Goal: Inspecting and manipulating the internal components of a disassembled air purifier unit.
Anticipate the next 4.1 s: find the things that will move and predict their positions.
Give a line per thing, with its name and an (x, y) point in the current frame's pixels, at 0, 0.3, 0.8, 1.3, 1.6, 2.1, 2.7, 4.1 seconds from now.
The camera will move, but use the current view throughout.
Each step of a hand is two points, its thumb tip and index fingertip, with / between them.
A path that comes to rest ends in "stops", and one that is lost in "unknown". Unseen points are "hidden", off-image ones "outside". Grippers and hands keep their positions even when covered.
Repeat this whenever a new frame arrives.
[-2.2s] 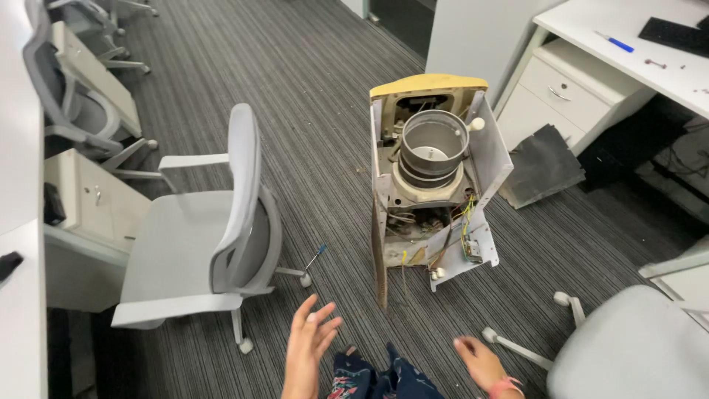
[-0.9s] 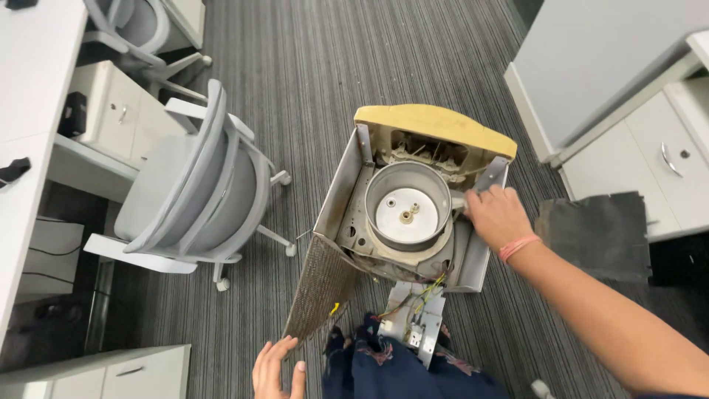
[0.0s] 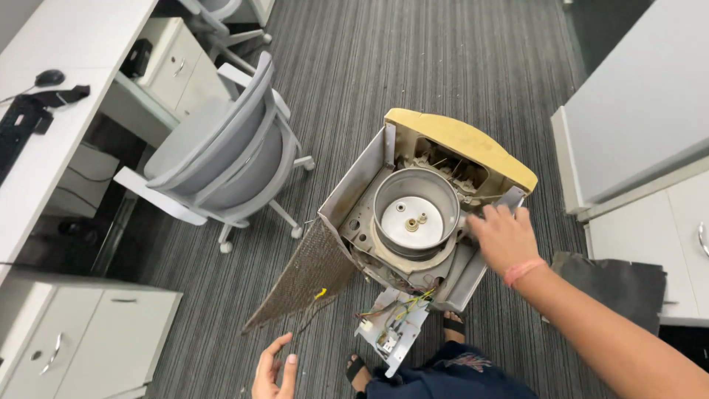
left hand: (291, 359)/(286, 341) (357, 347)/(348, 330) (367, 347)/(355, 331) (383, 337)/(373, 320) (389, 335)/(379, 320) (454, 290)/(444, 274) (487, 241)/(501, 220) (480, 242)/(483, 226)
right hand: (475, 237)/(476, 225) (460, 236)/(464, 226) (469, 233)/(458, 223) (462, 244)/(461, 217) (466, 246)/(457, 225) (467, 249)/(460, 235) (561, 268)/(552, 264) (565, 308)/(556, 303)

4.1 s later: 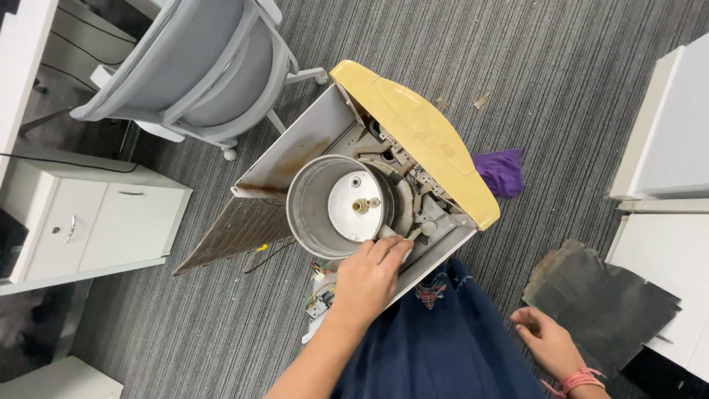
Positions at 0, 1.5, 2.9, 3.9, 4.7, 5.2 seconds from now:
left hand: (397, 261)/(407, 243) (305, 241)/(300, 220) (317, 220)/(306, 200) (341, 269)/(308, 231) (341, 268)/(307, 231) (293, 249)/(273, 232)
right hand: (520, 328)/(516, 317) (399, 236)/(410, 219) (388, 200)/(396, 184) (348, 253)/(361, 240) (331, 225)/(339, 211) (361, 202)/(367, 190)

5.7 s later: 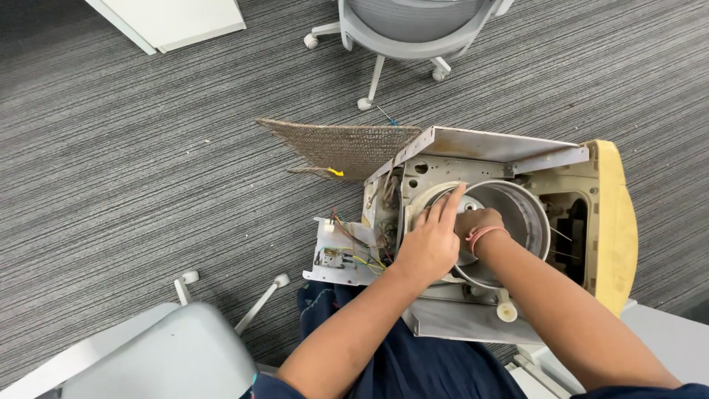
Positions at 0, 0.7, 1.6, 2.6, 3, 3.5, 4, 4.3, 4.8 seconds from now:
small white plastic cap: hidden hidden hidden hidden hidden (633, 329) (653, 328) stops
left hand: (451, 236)/(458, 185) (455, 236)/(461, 184) (457, 232)/(469, 187) (382, 241)/(368, 211) (394, 256)/(395, 236) (458, 312)/(463, 309) (514, 339)/(503, 331) (554, 346)/(555, 315) (552, 337)/(548, 320)
right hand: (464, 234)/(466, 229) (477, 243)/(476, 243) (576, 295)/(565, 287) (519, 302)/(515, 299) (521, 315)/(519, 314) (619, 334)/(620, 324) (641, 327)/(646, 316) (642, 332)/(649, 325) (640, 329)/(649, 322)

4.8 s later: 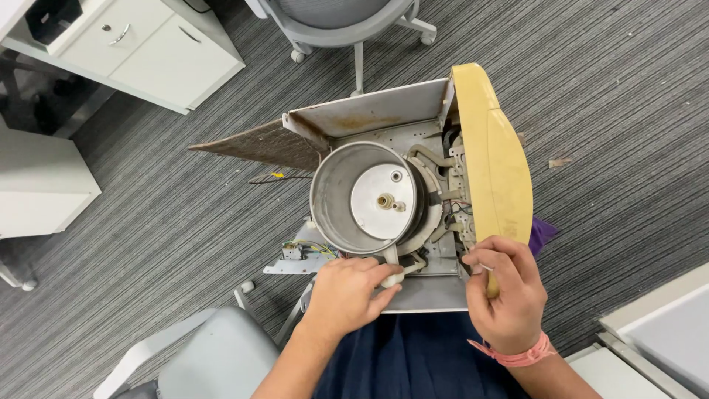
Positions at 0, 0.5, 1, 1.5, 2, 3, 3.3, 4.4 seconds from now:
left hand: (398, 290)/(397, 273) (402, 291)/(400, 276) (395, 292)/(394, 274) (388, 292)/(389, 274) (390, 294)/(390, 275) (339, 268)/(327, 247) (338, 270)/(330, 260) (337, 266)/(328, 254)
right hand: (480, 266)/(474, 255) (484, 259)/(479, 250) (485, 256)/(485, 250) (494, 259)/(496, 249) (490, 263)/(489, 253) (469, 264)/(464, 257) stops

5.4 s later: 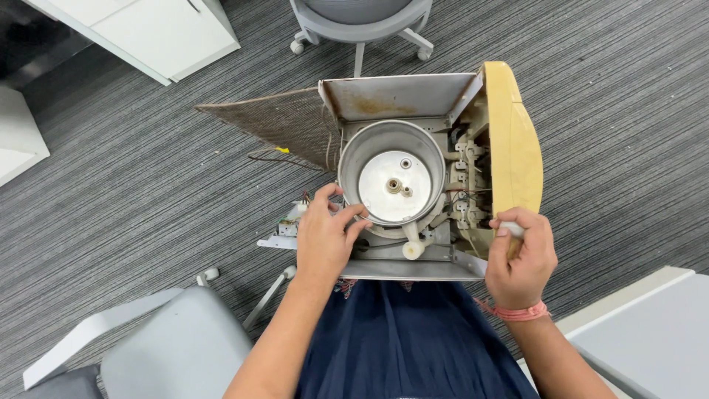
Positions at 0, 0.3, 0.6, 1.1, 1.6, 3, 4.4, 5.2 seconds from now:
left hand: (370, 225)/(362, 211) (368, 226)/(362, 214) (366, 223)/(361, 212) (367, 223)/(363, 213) (371, 231)/(364, 211) (361, 215)/(349, 190) (402, 254)/(397, 239) (428, 255)/(408, 239)
right hand: (506, 224)/(504, 215) (507, 223)/(504, 212) (503, 224)/(500, 214) (502, 223)/(501, 214) (500, 222)/(500, 213) (495, 225)/(493, 214) (502, 225)/(526, 206) (500, 227)/(516, 212)

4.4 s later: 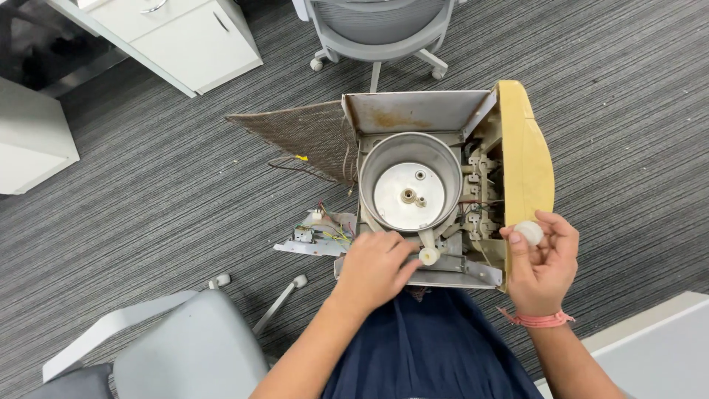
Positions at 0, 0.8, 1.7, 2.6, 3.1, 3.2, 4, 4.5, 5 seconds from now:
left hand: (418, 259)/(413, 245) (443, 261)/(423, 246) (442, 251)/(421, 252) (442, 252)/(417, 250) (353, 243)/(341, 246) (353, 246)/(342, 252) (331, 264)/(331, 263) (335, 254)/(337, 256) (343, 273)/(348, 270)
right hand: (516, 233)/(540, 215) (514, 234)/(530, 220) (519, 232)/(530, 223) (503, 231)/(510, 229) (383, 237)/(397, 225) (369, 228)/(390, 211) (359, 227)/(377, 224) (351, 223)/(367, 223) (375, 216)/(379, 219)

